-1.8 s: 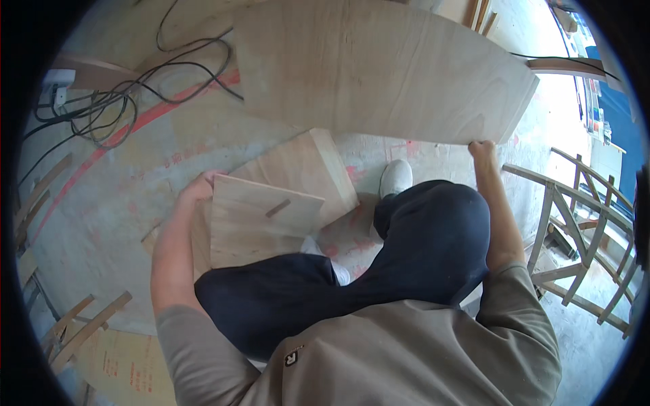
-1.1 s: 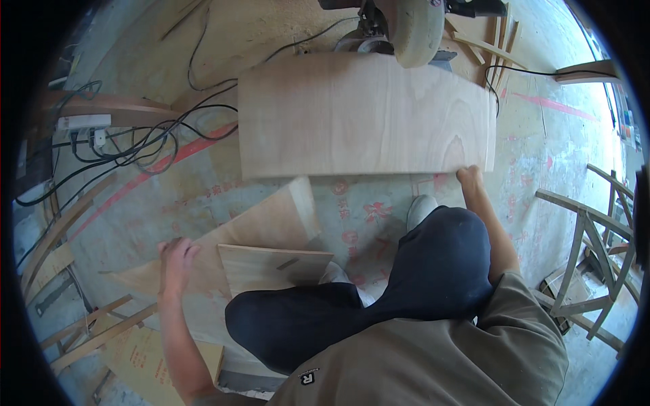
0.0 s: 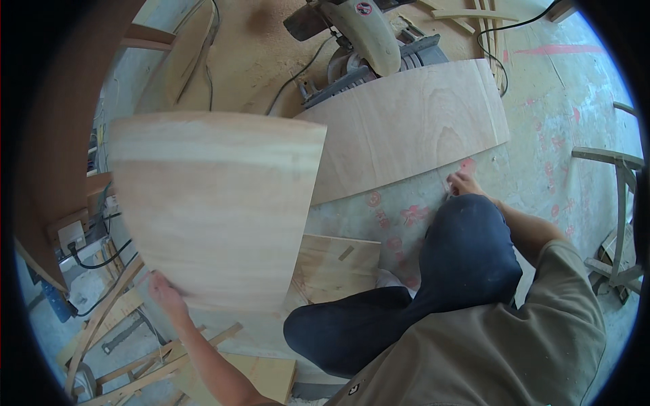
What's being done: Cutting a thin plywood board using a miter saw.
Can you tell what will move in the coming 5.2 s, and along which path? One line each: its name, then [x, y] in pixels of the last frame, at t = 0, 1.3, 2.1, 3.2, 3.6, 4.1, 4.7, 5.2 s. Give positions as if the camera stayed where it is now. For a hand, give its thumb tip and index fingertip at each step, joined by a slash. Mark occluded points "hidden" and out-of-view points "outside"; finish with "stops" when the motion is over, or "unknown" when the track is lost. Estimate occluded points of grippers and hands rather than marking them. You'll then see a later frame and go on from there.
long thin plywood board with a pale end strip: [218, 203] [272, 250] [377, 147] [411, 135] [404, 137] [380, 148] stops
left hand: [158, 272]/[164, 269] [193, 296]/[197, 285] [343, 195]/[353, 198] [311, 183]/[297, 191] [307, 176]/[295, 180] [279, 205]/[264, 204] [292, 207]/[277, 211] [296, 200]/[282, 204]
right hand: [448, 174]/[448, 175] [406, 230]/[376, 195] [493, 111]/[497, 118] [506, 106]/[518, 105] [515, 117]/[514, 103] [478, 97]/[491, 95] [466, 97]/[485, 78] [468, 100]/[476, 72]

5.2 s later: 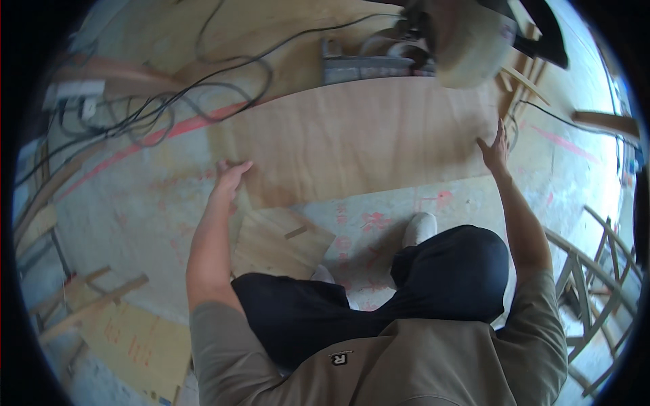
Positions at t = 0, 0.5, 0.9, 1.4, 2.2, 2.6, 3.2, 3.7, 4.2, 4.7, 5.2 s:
long thin plywood board with a pale end strip: [366, 142] [348, 137] [355, 135] [361, 140] [370, 141] [381, 141] [370, 145] [367, 143] [369, 142] [360, 143] [351, 136]
left hand: [251, 162]/[231, 159] [251, 162]/[226, 160] [244, 135]/[232, 146] [238, 111]/[218, 127] [231, 116]/[218, 131] [228, 116]/[218, 133] [221, 121]/[214, 134] [226, 117]/[212, 131] [228, 115]/[210, 129] [230, 127]/[226, 133] [239, 149]/[225, 151]
right hand: [470, 142]/[490, 124] [382, 179]/[355, 167] [380, 178]/[355, 167] [375, 182]/[353, 169] [379, 187]/[354, 170] [486, 132]/[512, 127] [475, 133]/[490, 137] [475, 132]/[490, 137] [476, 132]/[495, 135] [475, 133]/[491, 135] [479, 129]/[496, 132]

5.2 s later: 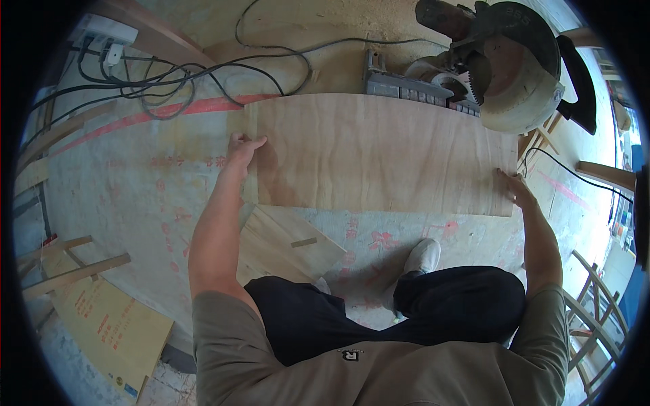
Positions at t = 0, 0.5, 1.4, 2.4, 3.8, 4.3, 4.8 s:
long thin plywood board with a pale end strip: [381, 152] [385, 154] [355, 158] [355, 151] [340, 147] [339, 149] [349, 151]
left hand: [263, 139]/[246, 138] [276, 139]/[255, 135] [222, 134]/[217, 132] [218, 129]/[211, 128] [223, 129]/[220, 126] [224, 131]/[218, 129] [220, 129]/[210, 126]
right hand: [498, 170]/[511, 175] [500, 171]/[513, 173] [468, 177]/[478, 183] [458, 169]/[476, 177] [461, 170]/[482, 171] [458, 169]/[480, 170] [463, 168]/[477, 178]

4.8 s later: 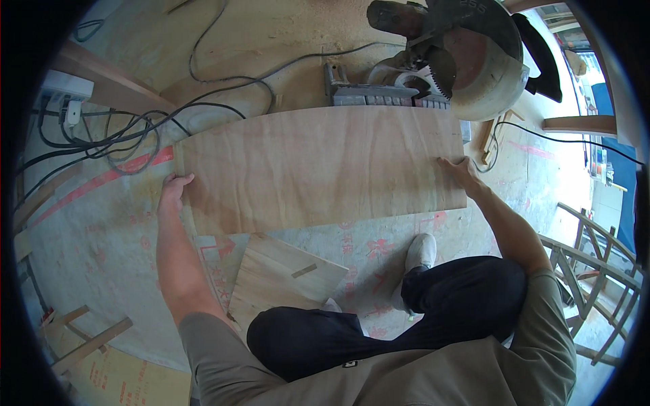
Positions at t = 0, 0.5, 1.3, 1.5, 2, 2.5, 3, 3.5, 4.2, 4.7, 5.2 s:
long thin plywood board with a pale end strip: [325, 168] [331, 166] [317, 168] [323, 167] [323, 166] [324, 166] [307, 166] [297, 156] [315, 153] [327, 150] [329, 153]
left hand: [190, 173]/[179, 172] [195, 170]/[188, 168] [191, 172]/[177, 172] [193, 171]/[172, 181] [193, 171]/[178, 181] [222, 216]/[221, 211] [183, 218]/[188, 211] [168, 200]/[177, 200] [288, 201]/[279, 174] [364, 200]/[391, 188] [367, 197]/[390, 184]
right hand: [438, 158]/[452, 164] [436, 160]/[455, 164] [430, 158]/[447, 161] [431, 158]/[449, 160] [432, 157]/[448, 158] [431, 158]/[447, 160] [406, 154]/[431, 154] [388, 146]/[427, 138] [391, 149]/[421, 138] [394, 160]/[419, 141] [414, 205]/[413, 181]

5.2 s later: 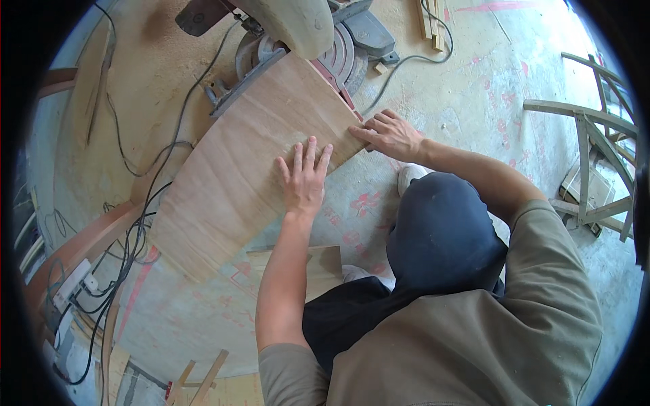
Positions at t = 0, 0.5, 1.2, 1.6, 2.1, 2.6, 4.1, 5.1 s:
long thin plywood board with a pale end strip: [254, 162] [245, 172] [246, 171] [246, 171] [245, 171] [245, 171] [246, 175] [242, 178]
miter saw: [295, 22] [295, 22] [316, 39] [317, 48] [317, 53] [307, 50] [310, 64] [316, 59]
left hand: [317, 170]/[330, 146] [325, 164]/[333, 142] stops

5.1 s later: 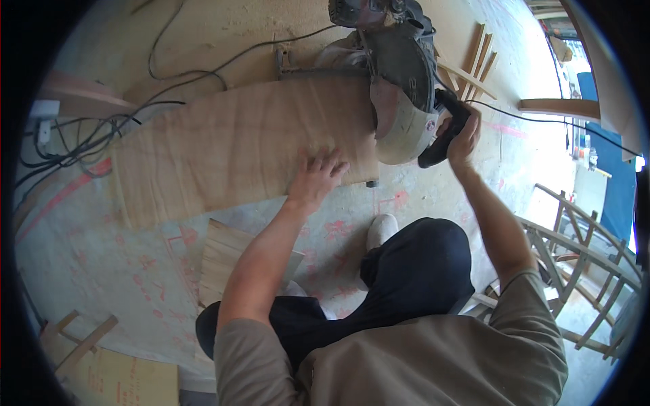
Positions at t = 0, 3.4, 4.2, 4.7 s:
long thin plywood board: hidden [275, 187] [251, 146] [252, 151]
miter saw: [403, 96] [417, 64] [423, 67] [417, 93]
left hand: [329, 178]/[344, 162] [254, 147]/[247, 152] [261, 85]/[243, 91] [259, 83]/[247, 89]
right hand: [479, 113]/[461, 102] outside/[485, 8] [490, 12]/[484, 21] [506, 84]/[475, 72]

